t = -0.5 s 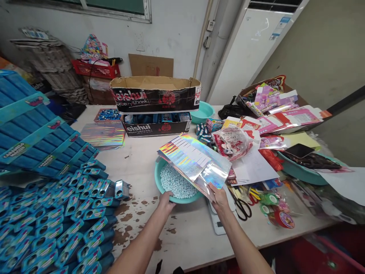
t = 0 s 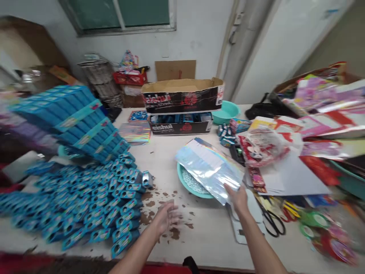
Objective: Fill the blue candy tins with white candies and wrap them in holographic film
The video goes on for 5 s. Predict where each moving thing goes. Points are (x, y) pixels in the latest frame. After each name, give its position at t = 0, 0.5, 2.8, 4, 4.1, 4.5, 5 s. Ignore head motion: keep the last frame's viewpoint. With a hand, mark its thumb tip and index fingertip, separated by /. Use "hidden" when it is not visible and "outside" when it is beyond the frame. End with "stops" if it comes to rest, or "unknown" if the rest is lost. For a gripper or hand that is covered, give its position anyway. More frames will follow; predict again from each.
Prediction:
stacked trays of blue candy tins: (71, 120) (71, 120) (61, 116) (182, 219) (182, 219) (177, 208) (177, 208)
single holographic sticker sheet: hidden hidden hidden hidden hidden (207, 164) (205, 153)
left hand: (174, 202)/(173, 201) (105, 213)/(107, 212) (23, 126)/(59, 126) (178, 184)/(178, 189) (179, 183)/(179, 189) (184, 151)/(179, 148) (186, 141)/(184, 142)
right hand: (223, 183)/(231, 182) (199, 176)/(212, 168) (99, 106)/(89, 111) unknown

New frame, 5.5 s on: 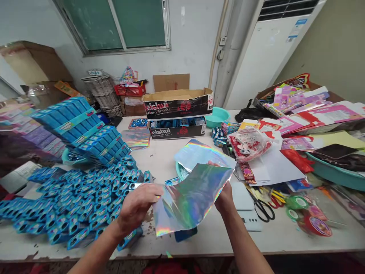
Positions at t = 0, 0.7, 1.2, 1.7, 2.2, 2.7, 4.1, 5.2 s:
single holographic sticker sheet: (191, 197) outside outside outside outside outside outside outside
left hand: (157, 205)/(155, 202) outside outside outside outside outside/(82, 270) outside outside
right hand: (209, 179)/(213, 164) (158, 259)/(160, 237) outside outside/(159, 262) outside outside outside outside

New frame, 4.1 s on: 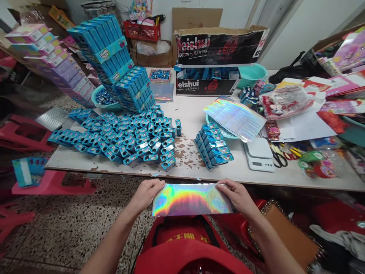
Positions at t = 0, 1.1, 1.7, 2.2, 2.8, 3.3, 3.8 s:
stacked trays of blue candy tins: (214, 145) (214, 145) (214, 145) (214, 145) (214, 145) (215, 145) (206, 138)
single holographic sticker sheet: (192, 199) (202, 189) (193, 192) (207, 193) (229, 164) stops
left hand: (164, 181)/(156, 195) (187, 183)/(186, 175) (206, 185)/(202, 192) (186, 184)/(184, 188) (203, 144)/(211, 147) (202, 144)/(213, 145) (196, 135)/(205, 139)
right hand: (218, 185)/(218, 189) (217, 183)/(216, 186) (211, 185)/(209, 189) (230, 186)/(229, 190) (223, 166)/(223, 168) (226, 164)/(225, 167) (215, 155)/(217, 158)

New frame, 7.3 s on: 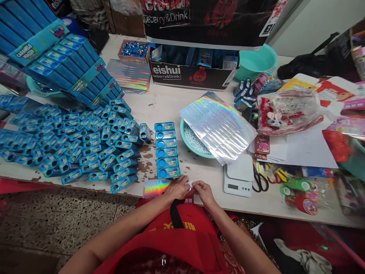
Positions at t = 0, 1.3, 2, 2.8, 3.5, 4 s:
single holographic sticker sheet: (167, 189) (161, 200) (161, 200) (161, 200) (168, 194) (168, 191)
small holographic sticker strip: (190, 185) (165, 178) (155, 173) (163, 174) (166, 173) (166, 173)
left hand: (188, 190)/(188, 191) (161, 178)/(159, 181) (149, 171)/(149, 170) (155, 173)/(156, 173) (152, 183)/(156, 178) (180, 185)/(181, 186)
right hand: (192, 182)/(193, 187) (168, 176)/(170, 177) (161, 170)/(163, 176) (169, 171)/(173, 174) (185, 167)/(186, 165) (189, 185)/(188, 182)

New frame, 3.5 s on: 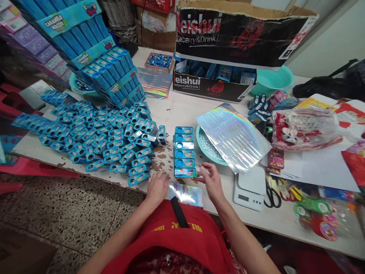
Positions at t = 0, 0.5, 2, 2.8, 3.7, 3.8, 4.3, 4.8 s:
small holographic sticker strip: hidden hidden (194, 185) (179, 162) (181, 163) stops
left hand: (167, 180)/(170, 177) (191, 188)/(191, 188) (176, 170)/(176, 170) (174, 164)/(178, 164) (176, 161)/(174, 160) (176, 160)/(174, 160) (170, 167)/(168, 167) (193, 208)/(192, 204)
right hand: (202, 168)/(202, 167) (200, 188)/(200, 186) (205, 184)/(209, 186) (184, 160)/(187, 163) (186, 160)/(188, 163) (188, 161)/(191, 158) (197, 159)/(198, 154) (225, 253)/(228, 250)

